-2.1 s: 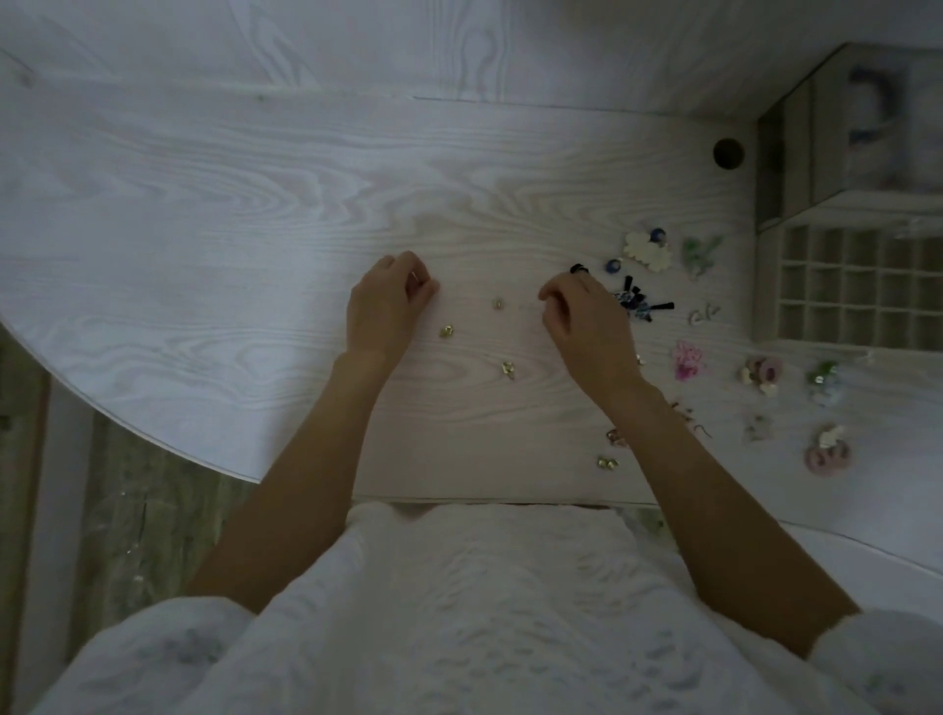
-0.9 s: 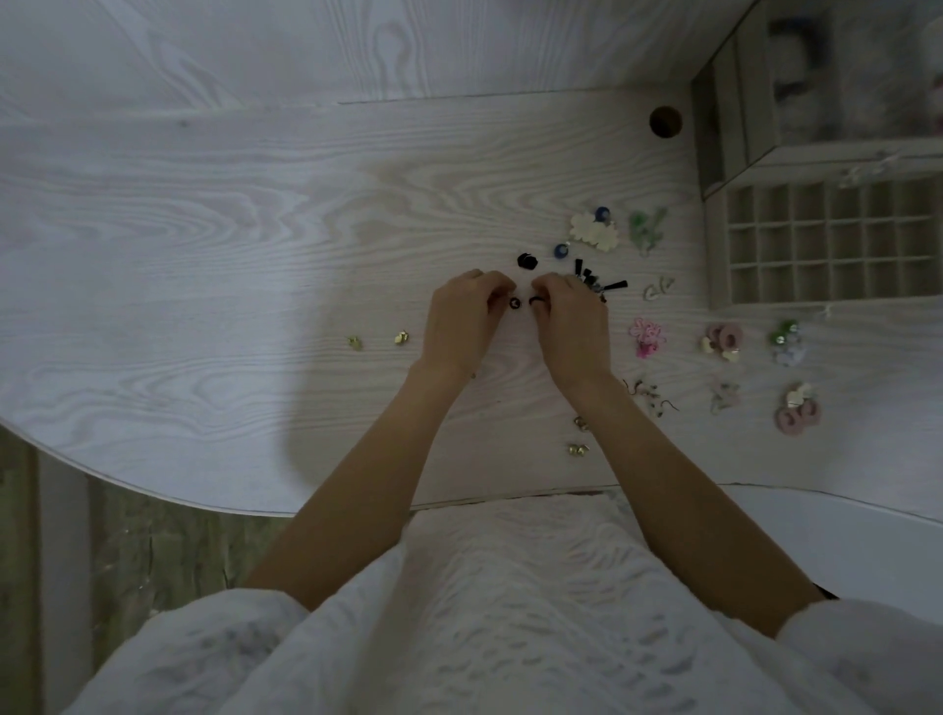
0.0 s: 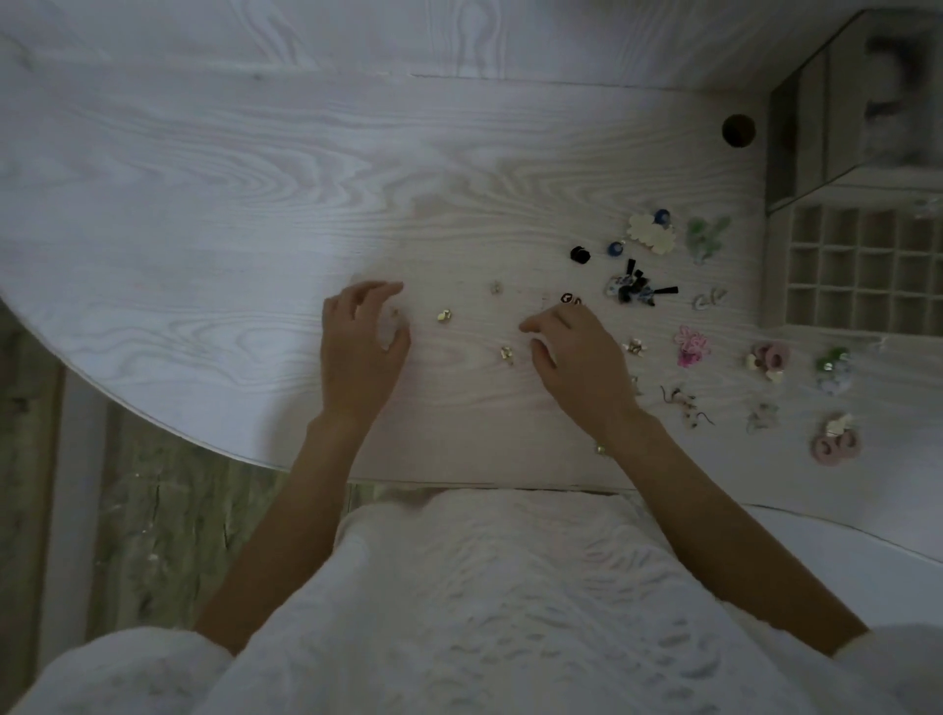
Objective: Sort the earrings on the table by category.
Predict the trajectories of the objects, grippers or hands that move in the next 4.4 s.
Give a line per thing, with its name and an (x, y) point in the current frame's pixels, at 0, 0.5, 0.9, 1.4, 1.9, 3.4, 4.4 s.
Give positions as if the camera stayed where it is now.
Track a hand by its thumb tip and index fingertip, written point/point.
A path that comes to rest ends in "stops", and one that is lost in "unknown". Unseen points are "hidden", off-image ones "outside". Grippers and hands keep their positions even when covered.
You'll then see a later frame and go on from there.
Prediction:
small gold cluster earring: (398, 314) (405, 308) (410, 304) (420, 310) hidden (417, 312) hidden
small gold cluster earring: (505, 354) (505, 354) (505, 354) (491, 339) (476, 324) hidden hidden
gold and black stud earring: (443, 315) (468, 313) (485, 311) (534, 335) (535, 336) hidden (493, 313)
left hand: (402, 322)/(397, 289) (403, 315)/(404, 308) (404, 314)/(409, 301) (503, 349)/(501, 348) (487, 327)/(477, 317) (427, 359)/(430, 347) (429, 351)/(422, 338)
right hand: (541, 336)/(529, 325) (446, 302)/(448, 302) (488, 301)/(489, 305) (540, 334)/(546, 336) (543, 340)/(552, 341) (440, 321)/(433, 312) (485, 300)/(484, 291)

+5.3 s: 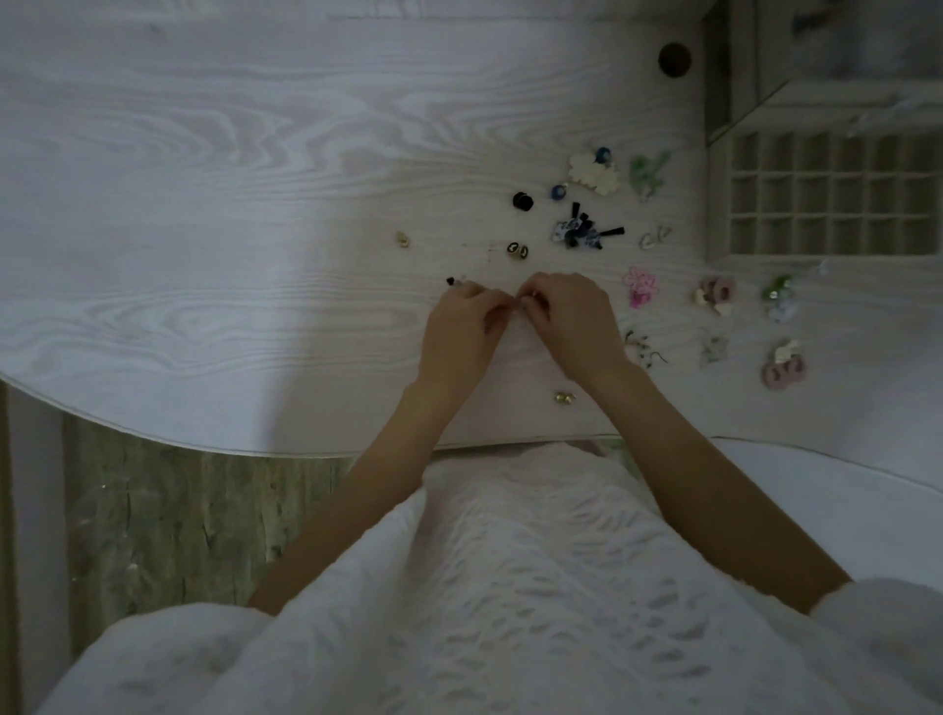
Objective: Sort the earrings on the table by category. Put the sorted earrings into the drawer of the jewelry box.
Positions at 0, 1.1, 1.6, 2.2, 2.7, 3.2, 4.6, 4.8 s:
gold and black stud earring: (454, 280) hidden (446, 290) (537, 331) (523, 343) stops
gold and black stud earring: (402, 239) (402, 239) hidden hidden (513, 348) hidden (513, 346) (513, 346)
pink ring earring with cream top: (775, 370) (775, 370) (775, 370) (775, 370) (775, 370) (775, 370) (745, 238) (721, 238)
pink ring earring with cream top: (793, 364) (793, 364) (793, 364) (793, 364) (793, 364) (793, 364) (829, 233) (773, 230)
left hand: (503, 310)/(511, 302) (472, 295)/(475, 278) (406, 257)/(408, 242) (498, 339)/(501, 321) (507, 348)/(510, 340) (553, 335)/(553, 324) (758, 248)/(753, 231) (742, 254)/(733, 221)
right hand: (526, 292)/(523, 295) (548, 293)/(534, 267) (460, 294)/(450, 292) (540, 331)/(543, 329) (531, 348)/(520, 332) (631, 357)/(615, 334) (814, 232)/(805, 204) (776, 219)/(768, 208)

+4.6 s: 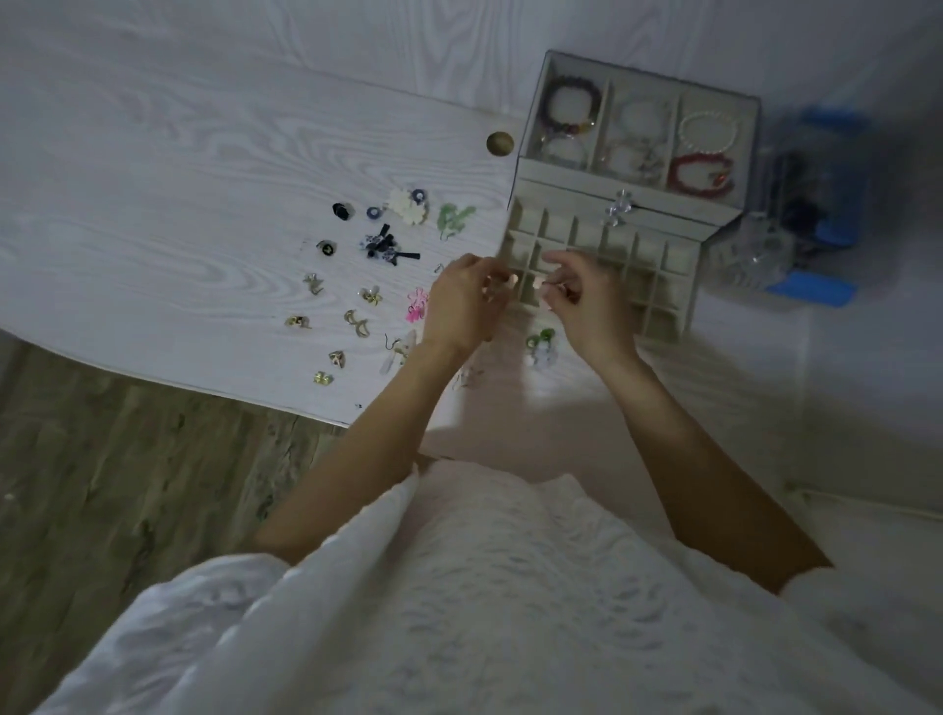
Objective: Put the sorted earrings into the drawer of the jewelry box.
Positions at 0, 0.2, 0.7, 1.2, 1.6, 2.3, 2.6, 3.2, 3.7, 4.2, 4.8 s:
pink ring earring with cream top: (554, 289) (521, 280) (509, 287) stops
pink and cream flower earring: hidden hidden hidden hidden (477, 315) (510, 298) (523, 291) (533, 290) stops
pink and cream flower earring: (487, 330) (487, 330) (487, 330) hidden hidden (587, 300) (538, 282) (541, 294) stops
green bead and white flower earring: (535, 349) (535, 349) (535, 349) (535, 349) (535, 349) (535, 349) (535, 349) (535, 349) (533, 343) (553, 323) (579, 298)
green bead and white flower earring: (547, 346) (547, 346) (547, 346) (547, 346) (547, 346) (547, 346) (547, 346) (547, 346) (546, 347) (572, 339) (607, 329)
left hand: (504, 291)/(507, 277) (501, 296)/(499, 267) (489, 293)/(492, 283) (494, 325)/(494, 305) (479, 315)/(475, 316) (543, 282)/(536, 280) (511, 298)/(507, 293) (523, 303)/(525, 295) (526, 356)/(528, 337) (530, 369)/(536, 348) (575, 299)/(588, 288)
right hand: (543, 285)/(540, 260) (522, 270)/(522, 262) (519, 293)/(513, 283) (561, 356)/(550, 343) (500, 328)/(490, 320) (567, 290)/(568, 283) (537, 273)/(544, 262) (572, 309)/(565, 303) (551, 355)/(550, 332) (566, 372)/(558, 364) (600, 326)/(603, 319)

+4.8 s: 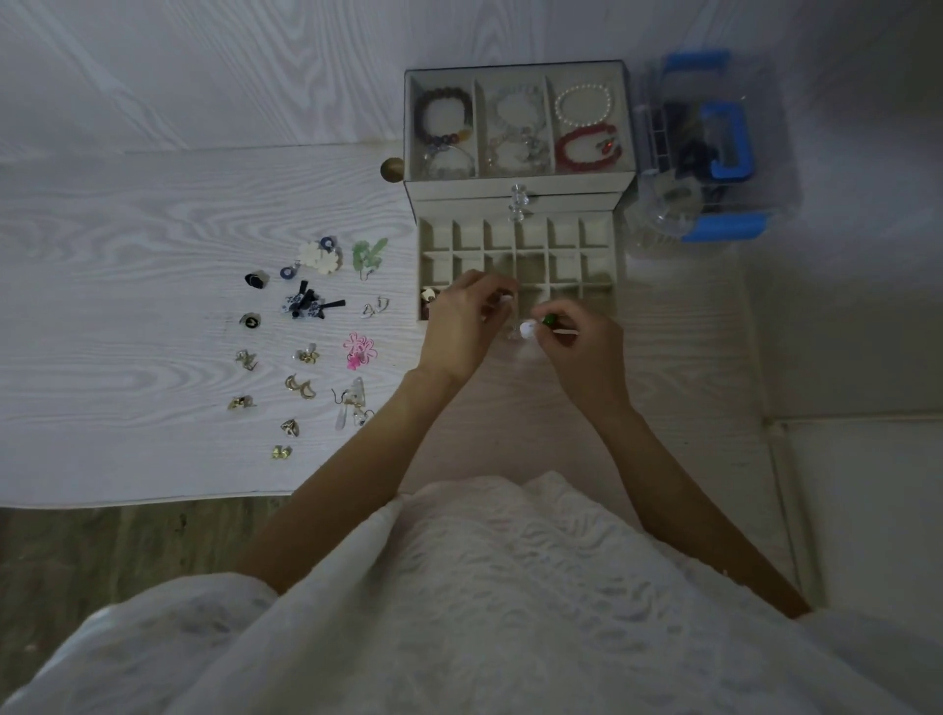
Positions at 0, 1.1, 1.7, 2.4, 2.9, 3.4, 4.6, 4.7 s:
green bead and white flower earring: (539, 324) (500, 307) stops
small translucent earring: (430, 406) (430, 406) (440, 398) (538, 314) hidden hidden (528, 306) (528, 306)
translucent dangling hook earring: (361, 410) (361, 410) (361, 410) (361, 410) (361, 410) (361, 410) (374, 409) (384, 409)
left hand: (501, 304)/(510, 290) (404, 335)/(414, 327) (417, 419)/(419, 398) (425, 384)/(422, 379) (484, 324)/(488, 317) (525, 305)/(530, 294) (336, 412)/(340, 403) (343, 412)/(350, 401)
right hand: (532, 323)/(533, 316) (485, 341)/(473, 333) (432, 412)/(433, 396) (526, 307)/(522, 301) (552, 321)/(553, 313) (553, 332)/(551, 319) (389, 398)/(389, 394) (406, 396)/(408, 396)

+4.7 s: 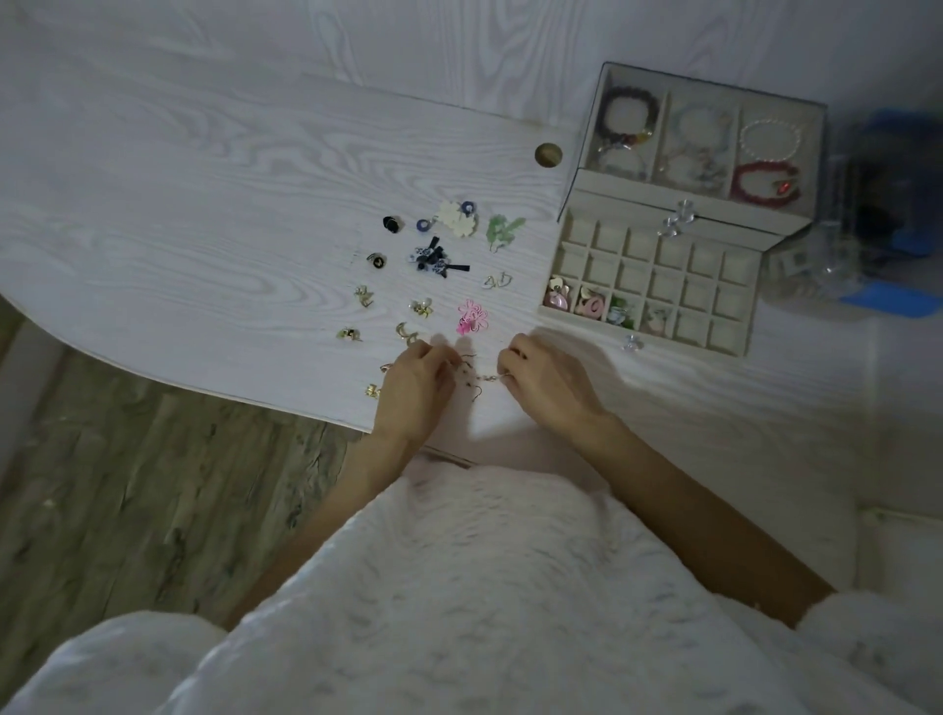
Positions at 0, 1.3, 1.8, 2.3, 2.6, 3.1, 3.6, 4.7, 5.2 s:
translucent dangling hook earring: (461, 363) (562, 258) hidden hidden hidden hidden hidden hidden hidden
translucent dangling hook earring: (483, 379) (590, 255) (565, 258) hidden hidden hidden hidden hidden hidden
green leaf earring: (497, 231) (497, 231) (497, 231) (497, 231) (497, 231) hidden hidden (567, 249) (596, 265)
green leaf earring: (513, 229) (513, 229) (513, 229) (513, 229) (513, 229) hidden hidden (599, 269) (605, 274)
left hand: (444, 371)/(452, 362) (569, 264)/(563, 247) (560, 266)/(556, 250) (544, 269)/(543, 252) (449, 293)/(453, 283) (489, 228)/(500, 205) (480, 256)/(493, 241) (561, 236)/(573, 228) (599, 269)/(599, 254)
right hand: (508, 373)/(509, 374) (595, 249)/(607, 245) (578, 263)/(576, 259) (577, 272)/(568, 267) (521, 265)/(508, 254) (521, 240)/(514, 241) (532, 236)/(519, 229) (613, 257)/(616, 258) (610, 282)/(616, 273)

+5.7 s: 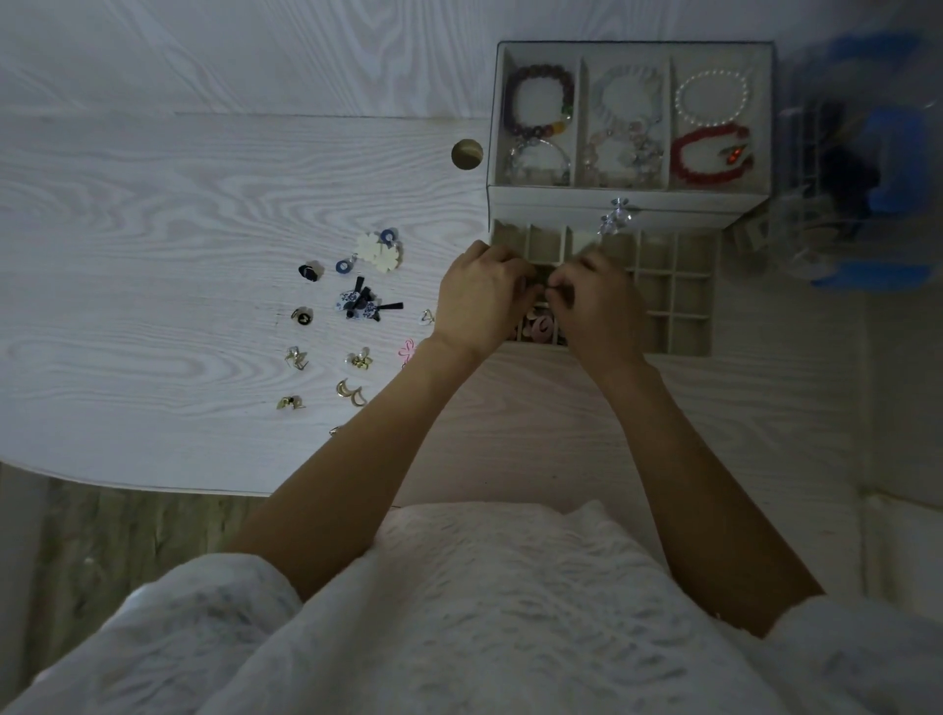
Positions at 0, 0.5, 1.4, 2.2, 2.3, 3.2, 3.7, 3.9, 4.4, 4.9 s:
bright pink earring: (408, 351) (412, 354) (418, 360) (551, 301) (571, 292) (571, 288) (572, 286) (572, 286) (572, 286) hidden
bright pink earring: hidden hidden (446, 371) (581, 291) (583, 290) (578, 281) (582, 290) (582, 290) (582, 290) hidden
silver heart earring: (442, 311) (442, 311) (442, 311) (442, 311) (442, 311) (442, 311) hidden hidden hidden (496, 271)
left hand: (532, 288)/(524, 283) (497, 318)/(500, 309) (410, 369)/(408, 361) (536, 279)/(546, 274) (565, 280)/(572, 275) (563, 293)/(550, 283) (534, 306)/(545, 278) (438, 327)/(444, 302) (420, 309)/(416, 307) (445, 303)/(443, 302)
right hand: (552, 291)/(555, 288) (540, 308)/(529, 305) (444, 371)/(442, 360) (588, 287)/(590, 281) (594, 296)/(592, 286) (588, 289)/(592, 282) (589, 302)/(587, 288) (523, 320)/(510, 314) (435, 299)/(435, 294) (496, 274)/(496, 271)

